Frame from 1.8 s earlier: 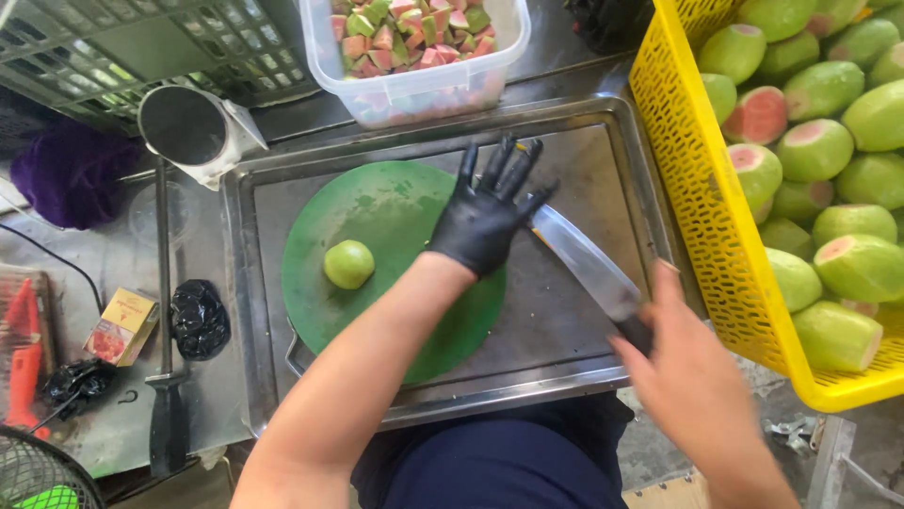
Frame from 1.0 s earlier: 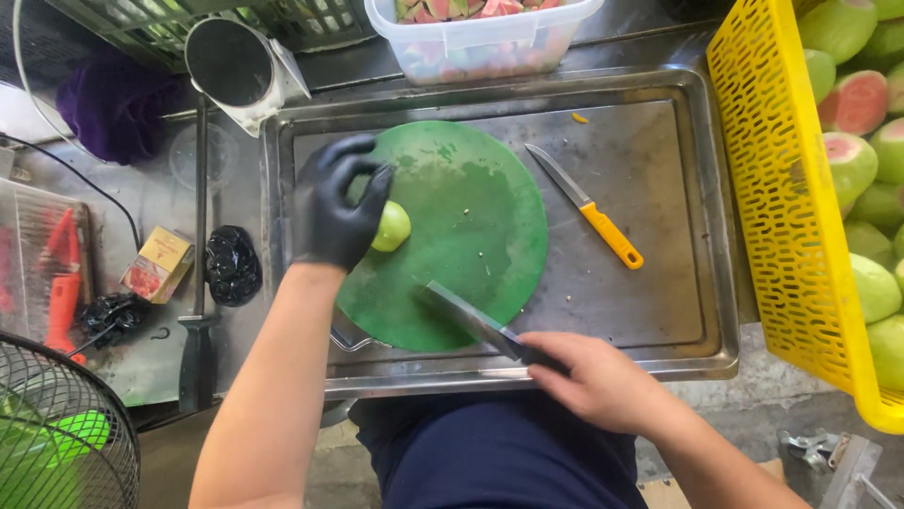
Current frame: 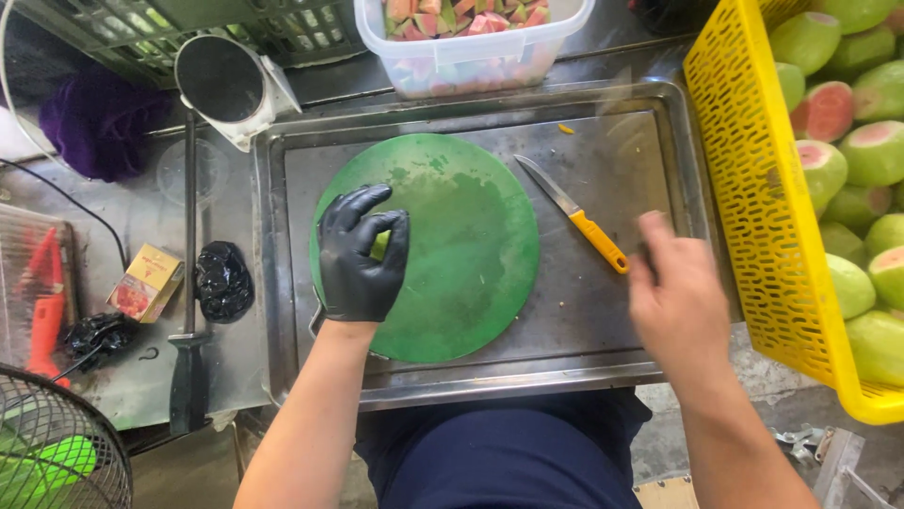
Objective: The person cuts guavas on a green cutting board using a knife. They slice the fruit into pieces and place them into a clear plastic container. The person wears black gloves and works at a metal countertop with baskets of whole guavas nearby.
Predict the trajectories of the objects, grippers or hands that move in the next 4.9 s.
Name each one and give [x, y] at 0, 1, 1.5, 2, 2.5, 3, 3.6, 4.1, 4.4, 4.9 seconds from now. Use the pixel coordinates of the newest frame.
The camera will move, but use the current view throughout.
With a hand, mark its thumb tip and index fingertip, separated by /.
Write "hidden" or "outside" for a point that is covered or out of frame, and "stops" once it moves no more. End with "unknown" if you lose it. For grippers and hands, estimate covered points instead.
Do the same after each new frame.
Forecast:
large knife with black handle: [636, 219] [660, 278] [582, 265] [509, 254] [500, 241] [515, 228] [512, 227] [494, 259] stops
green guava half: [379, 243] [379, 243] [379, 243] [437, 256] [449, 247] [455, 246] [450, 232] [446, 243] stops
left hand: [401, 222]/[398, 215] [538, 173]/[582, 133] [345, 213]/[330, 174] [449, 268]/[424, 219] [457, 269]/[436, 228] [462, 267]/[437, 225] [449, 257]/[433, 233] [449, 271]/[433, 243] stops
right hand: [633, 267]/[650, 226] [683, 356]/[686, 316] [593, 324]/[600, 279] [523, 294]/[530, 259] [511, 268]/[516, 249] [519, 254]/[524, 239] [521, 260]/[531, 249] [507, 291]/[512, 276] [510, 289]/[518, 275] [512, 289]/[520, 275]

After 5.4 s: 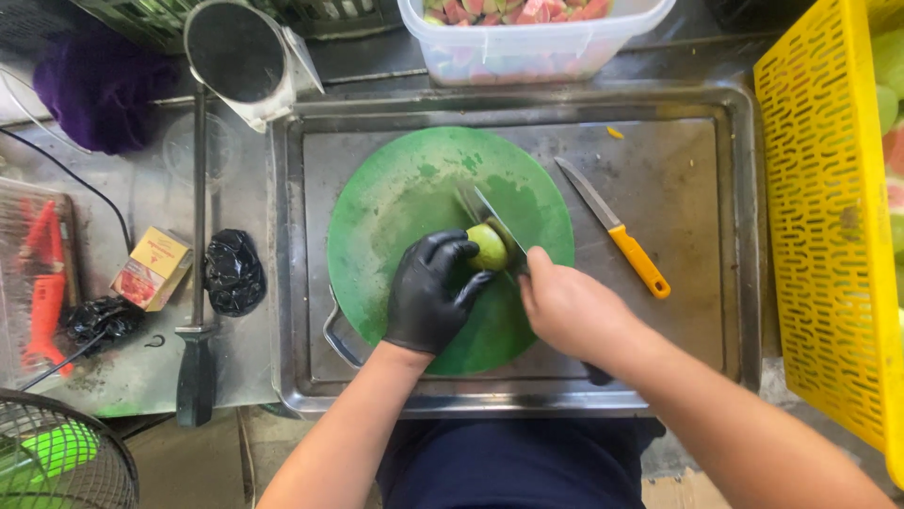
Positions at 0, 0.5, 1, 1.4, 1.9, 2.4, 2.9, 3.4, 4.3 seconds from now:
large knife with black handle: [510, 250] [526, 270] [518, 281] [499, 259] [502, 280] [495, 303] [493, 298] [507, 287] [597, 269]
left hand: [486, 276]/[471, 246] [478, 275]/[471, 247] [477, 276]/[469, 246] [478, 275]/[470, 247] [441, 255]/[436, 233] [471, 189]/[481, 168] [469, 186]/[482, 165] [482, 178]/[498, 151] [488, 281]/[524, 225]
right hand: [526, 284]/[540, 279] [542, 313]/[551, 305] [543, 329]/[555, 326] [527, 304]/[528, 295] [532, 335]/[526, 281] [506, 366]/[508, 309] [506, 363]/[509, 307] [516, 339]/[518, 288] [608, 319]/[594, 275]

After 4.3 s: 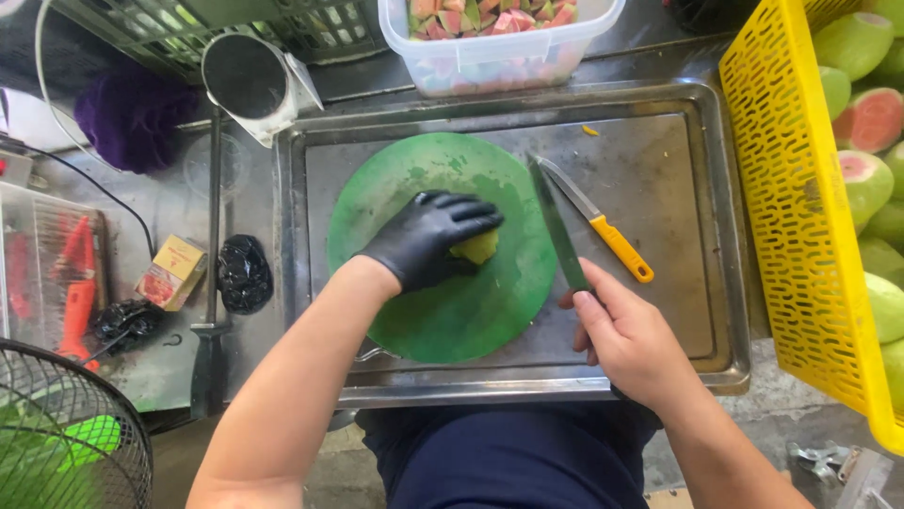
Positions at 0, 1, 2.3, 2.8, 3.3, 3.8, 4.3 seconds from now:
large knife with black handle: [568, 257] [487, 286] [446, 252] [467, 292] [461, 292] [462, 296] [553, 280]
green guava half: [475, 240] [444, 254] [445, 254] [444, 253] [444, 253] [441, 252] [465, 258]
left hand: [471, 275]/[501, 220] [442, 282]/[434, 249] [443, 280]/[432, 253] [439, 284]/[427, 267] [434, 286]/[426, 266] [436, 284]/[416, 250] [484, 275]/[483, 245]
right hand: [578, 303]/[567, 264] [521, 329]/[522, 296] [477, 299]/[494, 298] [505, 350]/[511, 321] [499, 338]/[509, 329] [496, 338]/[508, 330] [567, 322]/[576, 332]

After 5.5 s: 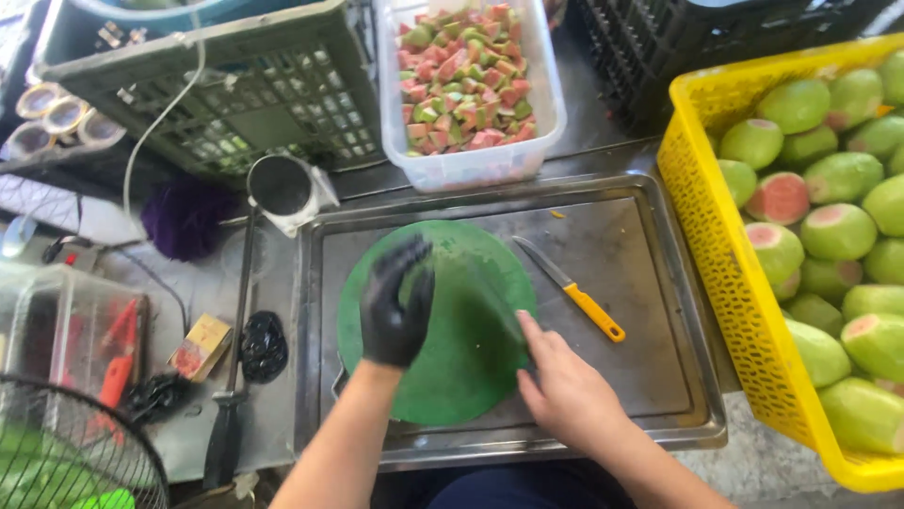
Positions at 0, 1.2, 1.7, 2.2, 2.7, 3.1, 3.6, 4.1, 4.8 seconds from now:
large knife with black handle: [508, 325] [479, 312] [479, 312] [501, 303] [485, 326] [440, 351] [447, 349] [451, 351] [468, 324]
green guava with trimmed ends: hidden [838, 57] [454, 340] [457, 341] [429, 329] [425, 328] [425, 328] [425, 328] [404, 328]
left hand: [426, 271]/[421, 246] [454, 323]/[450, 299] [466, 336]/[453, 297] [476, 352]/[451, 304] [441, 358]/[415, 291] [385, 304]/[365, 269] [473, 263]/[469, 240] [456, 256]/[466, 242] [427, 342]/[396, 301]
right hand: [522, 378]/[524, 313] [759, 90]/[840, 38] [456, 386]/[450, 305] [516, 335]/[514, 294] [511, 370]/[512, 330] [485, 400]/[489, 373] [490, 401]/[493, 374] [488, 391]/[498, 384] [493, 361]/[493, 354]

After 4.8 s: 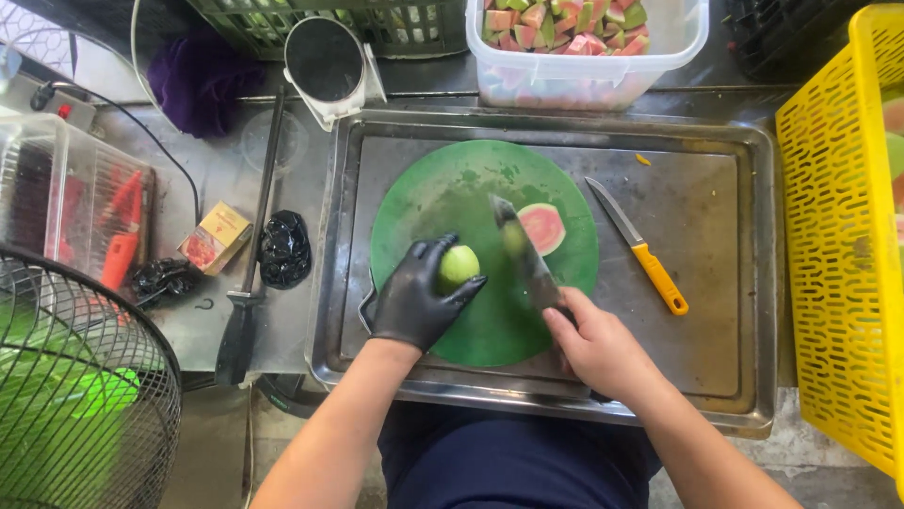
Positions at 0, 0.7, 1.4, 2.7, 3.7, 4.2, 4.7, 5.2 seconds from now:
large knife with black handle: [535, 274] [527, 295] [495, 263] [499, 296] [487, 300] [507, 295] [581, 288] [575, 303]
green guava with trimmed ends: [458, 266] [475, 267] [477, 266] [486, 258] [486, 258] [486, 258] [495, 263] [485, 269]
left hand: [480, 285]/[453, 235] [478, 296]/[463, 246] [479, 295]/[462, 250] [437, 269]/[431, 243] [506, 202]/[505, 178] [473, 204]/[483, 176] [496, 297]/[508, 236] [507, 277]/[511, 256]
right hand: [548, 318]/[546, 309] [538, 331]/[539, 317] [509, 309]/[525, 298] [525, 369]/[528, 307] [506, 365]/[516, 316] [534, 349]/[529, 305] [600, 342]/[585, 307] [596, 358]/[583, 323]

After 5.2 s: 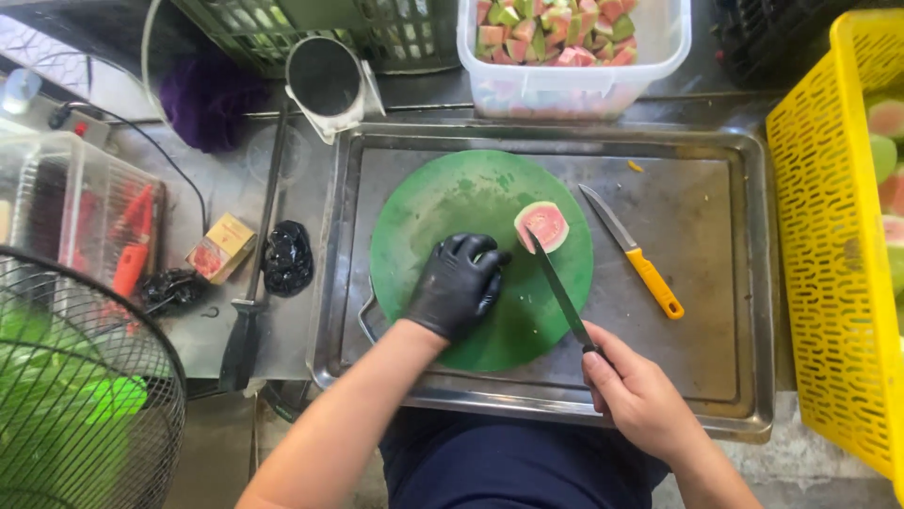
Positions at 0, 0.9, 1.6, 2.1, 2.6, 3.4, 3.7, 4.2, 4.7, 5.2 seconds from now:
large knife with black handle: [565, 304] [528, 292] [507, 291] [510, 293] [503, 297] [502, 307] [504, 300] [487, 303] [499, 303] [568, 287]
green guava with trimmed ends: [477, 271] [479, 267] [460, 272] [466, 263] [464, 259] [465, 266] [465, 266] [465, 266] [465, 266] [487, 269]
left hand: [499, 279]/[502, 258] [496, 282]/[471, 231] [463, 294]/[456, 264] [462, 289]/[453, 264] [459, 288]/[453, 261] [539, 213]/[548, 173] [533, 194]/[537, 145] [522, 201]/[525, 157] [475, 171]/[487, 148] [506, 286]/[512, 255]
right hand: [587, 359]/[576, 324] [542, 332]/[534, 300] [528, 333]/[520, 301] [535, 343]/[535, 312] [528, 352]/[531, 321] [519, 344]/[533, 343] [523, 351]/[526, 316] [511, 362]/[513, 324] [519, 347]/[519, 321] [578, 339]/[571, 309]

